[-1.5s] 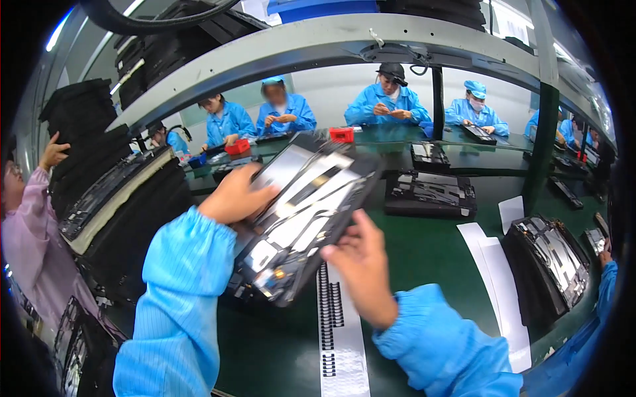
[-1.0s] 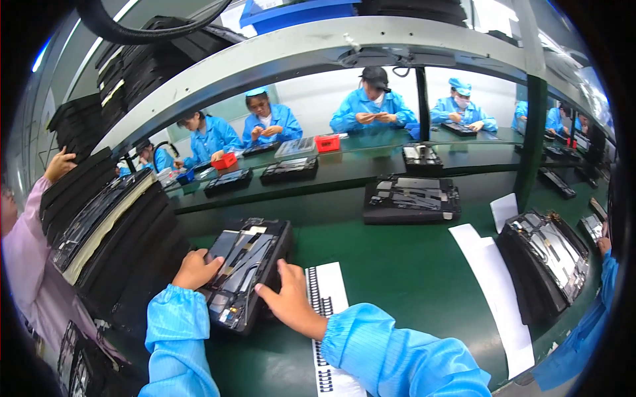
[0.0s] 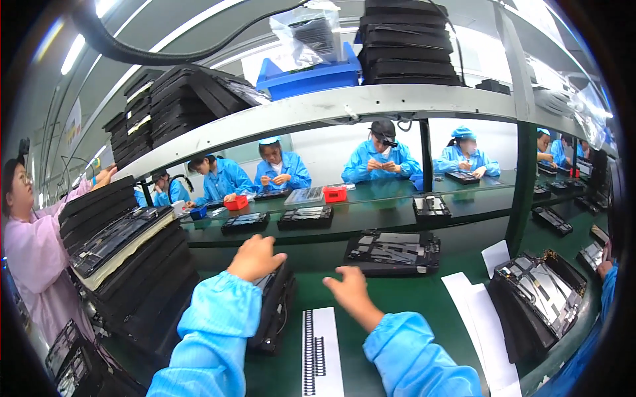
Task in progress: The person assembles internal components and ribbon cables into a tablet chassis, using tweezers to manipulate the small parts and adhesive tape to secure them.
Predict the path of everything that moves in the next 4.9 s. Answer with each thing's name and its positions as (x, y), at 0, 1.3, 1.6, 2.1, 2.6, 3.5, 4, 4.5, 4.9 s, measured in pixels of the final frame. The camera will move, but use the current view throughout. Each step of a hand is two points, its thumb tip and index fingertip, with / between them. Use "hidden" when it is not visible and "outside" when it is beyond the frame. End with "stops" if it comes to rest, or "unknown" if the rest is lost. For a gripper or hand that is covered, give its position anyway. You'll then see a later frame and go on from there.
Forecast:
open tablet chassis on black foam pad: (394, 249) (375, 241) (374, 244) (364, 251) (359, 243) (369, 237) (406, 342) (408, 349) (400, 356)
left hand: (284, 258)/(270, 243) (344, 244)/(312, 243) (323, 241)/(319, 243) (322, 252)/(322, 260) (314, 246)/(313, 252) (332, 244)/(309, 242) (363, 358)/(334, 337) outside/(345, 339) outside/(325, 359)
right hand: (324, 280)/(337, 271) (401, 252)/(421, 259) (414, 249)/(428, 255) (401, 256)/(416, 263) (389, 252)/(407, 244) (419, 244)/(421, 248) (470, 353)/(470, 352) outside/(482, 348) outside/(474, 348)

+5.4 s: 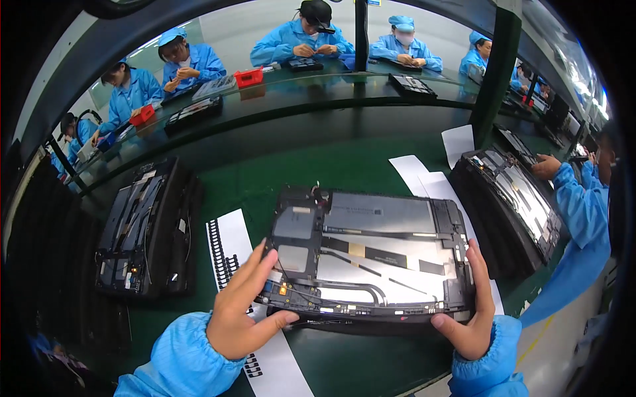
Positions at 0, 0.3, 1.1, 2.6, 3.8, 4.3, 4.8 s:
open tablet chassis on black foam pad: (366, 256) (365, 275) (378, 260) (361, 277) (360, 276) (365, 279) (367, 276)
left hand: (291, 318)/(272, 255) (302, 347)/(290, 290) (267, 311)/(248, 274) (303, 361)/(322, 348) (319, 360)/(335, 349) (327, 364)/(344, 349) (250, 356)/(254, 332)
right hand: (430, 322)/(470, 249) (434, 329)/(458, 266) (248, 257)/(255, 251) (366, 347)/(372, 343) (374, 354)/(375, 342) (368, 350)/(370, 341) (298, 388)/(298, 383)

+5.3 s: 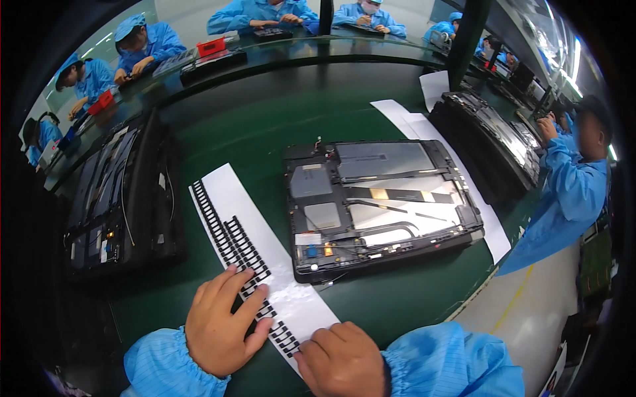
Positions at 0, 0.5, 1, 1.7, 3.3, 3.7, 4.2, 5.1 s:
open tablet chassis on black foam pad: (383, 205) (383, 205) (383, 204) (387, 200) (395, 198) (351, 146) (100, 189) (105, 182)
left hand: (265, 323)/(262, 293) (257, 325)/(258, 292) (408, 292)/(427, 262) (443, 280)/(452, 247) (333, 285)/(302, 227) (266, 298)/(180, 229) (127, 284)/(94, 269) (292, 292)/(267, 252)
right hand: (301, 365)/(312, 364) (428, 327)/(432, 318) (456, 257)/(461, 250) (457, 259)/(462, 252) (460, 247)/(474, 214) (494, 138)/(473, 106) (152, 107)/(149, 101) (250, 217)/(260, 216)

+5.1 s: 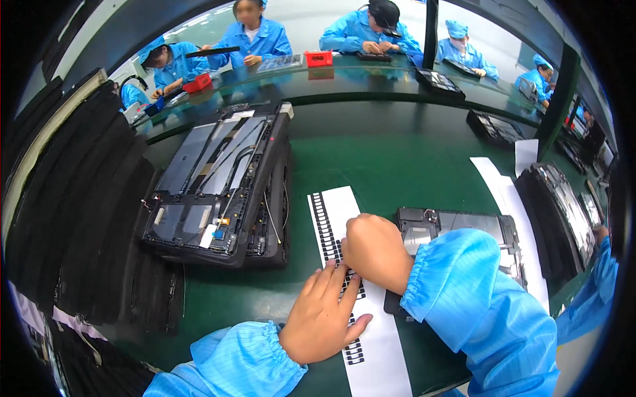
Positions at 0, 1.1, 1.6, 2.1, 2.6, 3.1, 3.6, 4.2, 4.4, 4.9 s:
open tablet chassis on black foam pad: (459, 248) (449, 271) (448, 270) (450, 267) (450, 267) (452, 259) (459, 267) (459, 267) (458, 265) (459, 261)
left hand: (366, 318)/(356, 278) (427, 344)/(454, 319) (419, 329)/(432, 306) (421, 320)/(438, 304) (429, 333)/(447, 317) (426, 324)/(444, 315) (342, 335)/(358, 310) (352, 355)/(374, 324) (454, 346)/(483, 323) (458, 340)/(476, 321)
right hand: (348, 244)/(356, 244) (474, 322)/(475, 318) (474, 322)/(478, 315) (461, 325)/(466, 318) (465, 326)/(471, 316) (464, 323)/(468, 312) (357, 350)/(361, 347) (515, 320)/(517, 318) (505, 312)/(507, 310) (503, 313)/(507, 312)

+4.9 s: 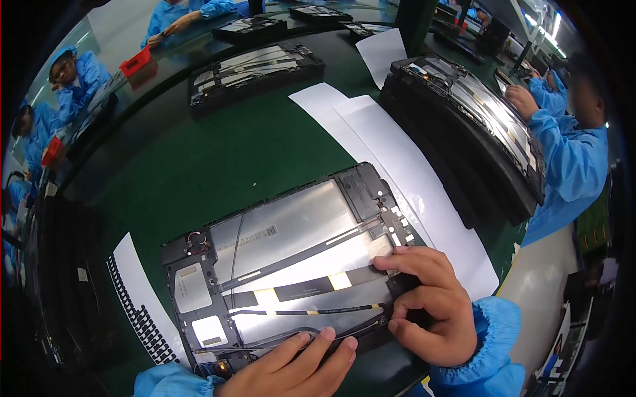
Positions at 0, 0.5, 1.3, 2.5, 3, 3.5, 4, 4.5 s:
open tablet chassis on black foam pad: (286, 273) (284, 271) (287, 270) (299, 265) (28, 139) (41, 288) (36, 290) (36, 290)
open tablet chassis on black foam pad: (255, 72) (255, 72) (255, 72) (255, 72) (255, 72) (255, 72) (255, 72) (133, 127)
left hand: (321, 386)/(341, 358) (346, 377)/(365, 348) (347, 377)/(368, 347) (289, 249)/(271, 200) unknown
right hand: (397, 325)/(405, 321) (396, 327)/(403, 324) (402, 328)/(405, 318) (338, 385)/(369, 332) unknown

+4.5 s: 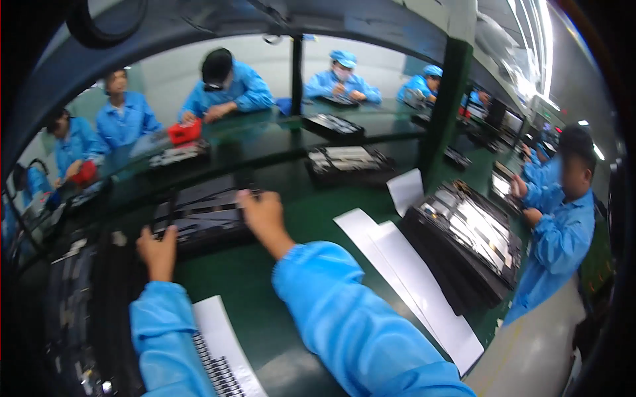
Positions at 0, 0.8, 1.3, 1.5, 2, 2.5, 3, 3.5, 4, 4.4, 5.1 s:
open tablet chassis on black foam pad: (204, 213) (327, 323) (300, 340) (300, 340) (309, 339) (306, 339) (305, 339) (312, 340) (312, 331) (317, 333) (317, 333)
left hand: (171, 229)/(148, 226) outside outside/(223, 375) outside/(218, 377) outside outside outside outside outside outside outside
right hand: (241, 191)/(256, 196) (395, 302)/(396, 291) (221, 352)/(227, 353) (234, 352)/(241, 352) (349, 392)/(350, 390) (343, 392)/(344, 388) (341, 391)/(338, 381) (348, 394)/(342, 387) (351, 382)/(344, 376) outside (412, 341)/(415, 339)

